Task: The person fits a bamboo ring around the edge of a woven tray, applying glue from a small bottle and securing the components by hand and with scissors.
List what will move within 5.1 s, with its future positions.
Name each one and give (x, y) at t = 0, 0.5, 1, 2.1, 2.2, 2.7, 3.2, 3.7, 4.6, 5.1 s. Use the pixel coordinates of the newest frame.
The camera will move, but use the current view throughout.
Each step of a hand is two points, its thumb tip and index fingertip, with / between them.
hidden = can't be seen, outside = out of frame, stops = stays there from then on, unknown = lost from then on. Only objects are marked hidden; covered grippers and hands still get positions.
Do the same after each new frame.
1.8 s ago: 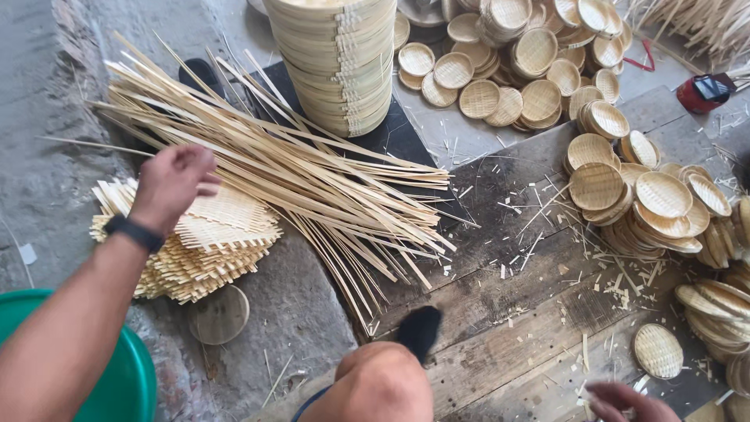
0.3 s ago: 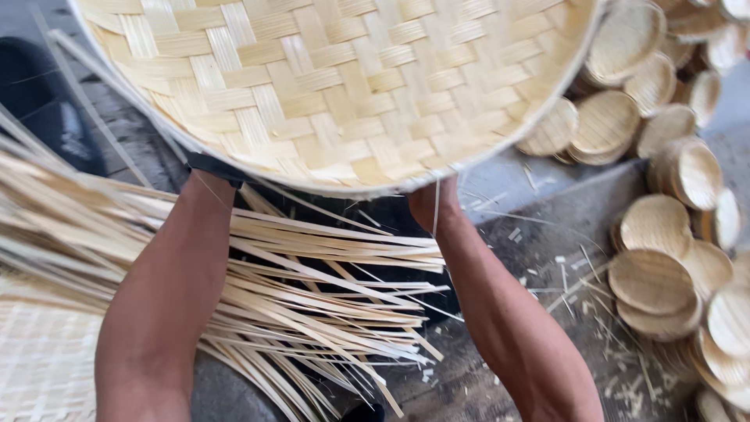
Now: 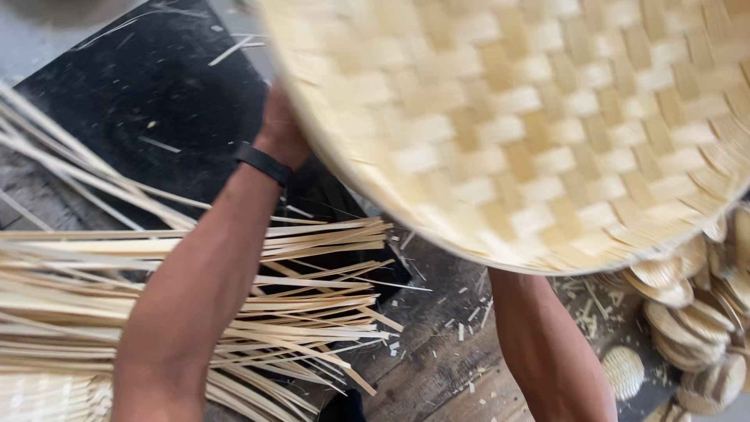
tall stack of woven bamboo trays: (504, 141) (569, 228) (501, 224) stops
round woven bamboo tray: (527, 105) (591, 208) (552, 175) (524, 392) (489, 400) (455, 405) (455, 405) (455, 405) (461, 410) (473, 419)
left hand: (289, 67)/(325, 59) (441, 170)/(460, 175) (430, 150)/(438, 136) (548, 418)/(545, 388) (513, 394)/(512, 369) (497, 401)/(494, 375) (513, 400)/(517, 396) (495, 372)/(501, 367) (504, 379)/(507, 380) (512, 386)/(519, 385)
right hand: (515, 151)/(486, 134) (545, 282)/(525, 262) (548, 316)/(530, 304) outside outside outside outside outside outside outside

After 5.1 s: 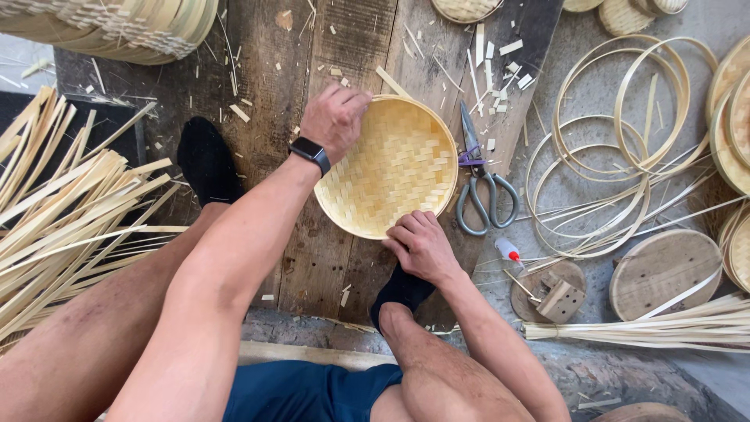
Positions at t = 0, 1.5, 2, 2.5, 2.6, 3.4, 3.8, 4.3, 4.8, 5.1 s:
thin bamboo ring: (384, 166) (432, 284) (442, 272) (447, 267) (447, 270) (424, 242) (386, 176) (380, 158) stops
small purple clip: (470, 161) (470, 161) (470, 161) (470, 161) (470, 161) (470, 161) (470, 161) (470, 161) (470, 161) (464, 108)
left hand: (362, 103)/(368, 95) (425, 278)/(423, 267) (428, 279)/(429, 267) (432, 266)/(432, 255) (432, 273)/(433, 260) (404, 212)/(403, 202) (365, 105)/(362, 93) (362, 89)/(362, 87) (362, 85)/(378, 82) (361, 88)/(380, 79)
right hand: (385, 242)/(389, 233) (450, 262)/(444, 243) (446, 278)/(436, 257) (455, 271)/(444, 245) (450, 276)/(437, 253) (479, 234)/(476, 211) (458, 160)/(463, 155) (449, 149)/(452, 134) (471, 163)/(464, 134) (466, 122)/(471, 99)

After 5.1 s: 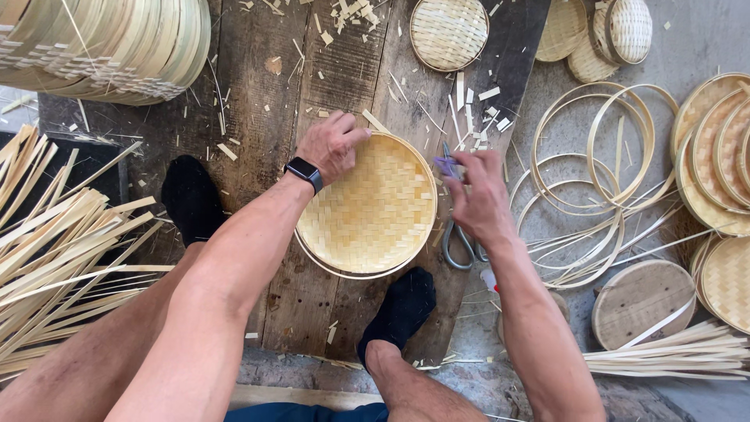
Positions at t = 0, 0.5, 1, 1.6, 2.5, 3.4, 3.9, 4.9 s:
round woven bamboo tray: (366, 203) (363, 200) (368, 199) (369, 198) (370, 193) (365, 188) (365, 185) (368, 182)
thin bamboo ring: (364, 206) (362, 203) (367, 203) (371, 202) (369, 196) (365, 190) (364, 187) (366, 179)
small purple clip: (446, 166) (365, 127) (299, 139) stops
left hand: (348, 143)/(366, 135) (355, 131)/(358, 125) (327, 276)/(322, 250) (333, 267)/(322, 255) (334, 262)/(320, 251) (332, 261)/(329, 251) (333, 257)/(329, 247) (342, 255)/(327, 244)
right hand: (449, 179)/(453, 158) (382, 136)/(380, 121) (376, 281)/(376, 271) (376, 278)/(380, 272) (377, 269)/(382, 250) (373, 267)/(375, 261) (379, 268)/(374, 259) (369, 113)/(395, 124)

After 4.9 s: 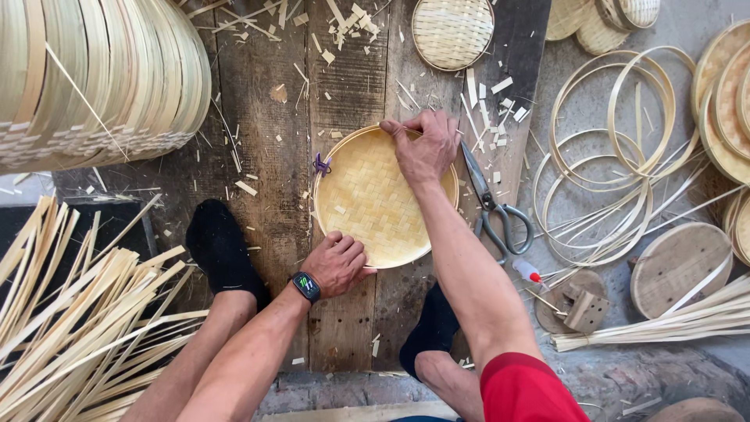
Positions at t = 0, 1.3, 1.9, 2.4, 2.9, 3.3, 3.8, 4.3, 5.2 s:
round woven bamboo tray: (386, 196) (374, 199) (374, 200) (376, 197) (373, 197) (372, 195) (377, 194) (369, 196) (371, 191)
thin bamboo ring: (386, 196) (374, 199) (374, 200) (376, 197) (373, 197) (372, 195) (377, 194) (369, 196) (371, 191)
small purple clip: (321, 165) (321, 165) (321, 165) (321, 165) (278, 181) (252, 216) stops
left hand: (371, 273)/(353, 265) (371, 270)/(354, 261) (372, 268)/(355, 260) (371, 264)/(355, 258) (366, 267)/(353, 258) (363, 268)/(352, 255) (350, 266)/(347, 259) (351, 265)/(351, 260) (354, 260)/(353, 257)
right hand: (382, 129)/(408, 136) (343, 152)/(360, 129) (416, 144)/(428, 145) (442, 181)/(455, 181) (304, 172)/(297, 164) (337, 228)/(342, 205) (369, 269)/(371, 265) (398, 269)/(384, 264) (396, 264)/(388, 260)

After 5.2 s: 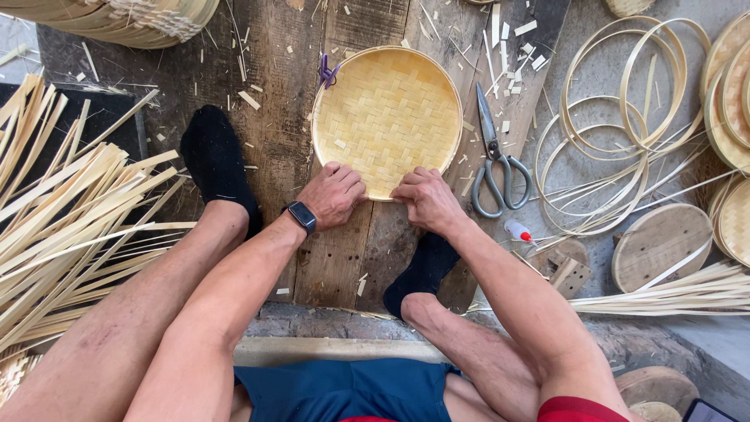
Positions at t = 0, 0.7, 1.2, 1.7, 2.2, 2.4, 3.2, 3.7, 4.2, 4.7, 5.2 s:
round woven bamboo tray: (387, 123) (382, 114) (381, 99) (378, 94) (382, 90) (379, 88) (379, 94) (375, 93) (385, 97) (427, 142) (405, 124)
thin bamboo ring: (387, 123) (382, 114) (381, 99) (378, 94) (382, 90) (379, 88) (379, 94) (375, 93) (385, 97) (426, 154) (405, 124)
small purple clip: (327, 73) (327, 73) (327, 73) (327, 73) (327, 73) (327, 73) (327, 73) (327, 73) (327, 73) (325, 129) (328, 115)
left hand: (361, 194)/(360, 191) (358, 191)/(355, 185) (358, 175)/(353, 170) (365, 173)/(358, 171) (368, 173)/(362, 171) (363, 174)/(359, 165) (353, 170)/(358, 171) (348, 160)/(351, 151) (341, 151)/(329, 158) (409, 170)/(400, 154) (381, 199)/(381, 194)
right hand: (403, 202)/(395, 197) (409, 191)/(400, 188) (382, 181)/(382, 175) (395, 175)/(384, 170) (387, 175)/(388, 169) (384, 174)/(393, 165) (382, 176)/(375, 173) (370, 180)/(384, 170) (367, 171)/(379, 172) (454, 180)/(478, 158) (424, 204)/(435, 196)

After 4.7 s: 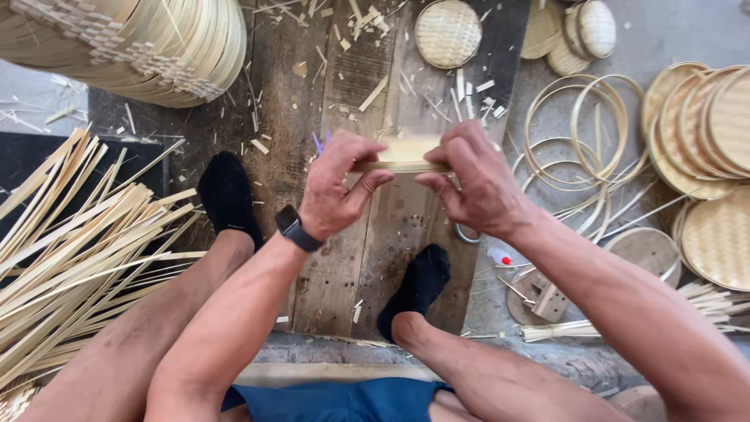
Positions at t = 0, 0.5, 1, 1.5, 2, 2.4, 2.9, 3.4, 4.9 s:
round woven bamboo tray: (401, 155) (389, 153) (378, 147) (378, 150) (378, 142) (380, 151) (368, 153) (373, 155) (368, 164)
thin bamboo ring: (401, 164) (389, 153) (378, 147) (378, 150) (378, 142) (380, 151) (368, 153) (373, 155) (368, 164)
small purple clip: (320, 143) (322, 146) (311, 147) (318, 121) (343, 83) (383, 83) (408, 100) (433, 128) (397, 255)
left hand: (388, 178)/(379, 164) (372, 218)/(372, 213) (375, 215)/(365, 213) (393, 215)/(381, 213) (374, 213)/(375, 205) (372, 220)/(373, 214) (369, 223)/(367, 216) (363, 218)/(361, 216) (388, 229)/(379, 216)
right hand: (425, 185)/(442, 166) (410, 221)/(418, 212) (395, 215)/(407, 207) (419, 196)/(433, 202) (433, 205)/(439, 179) (411, 212)/(415, 204) (422, 193)/(435, 183) (423, 192)/(434, 191) (425, 202)/(431, 208)

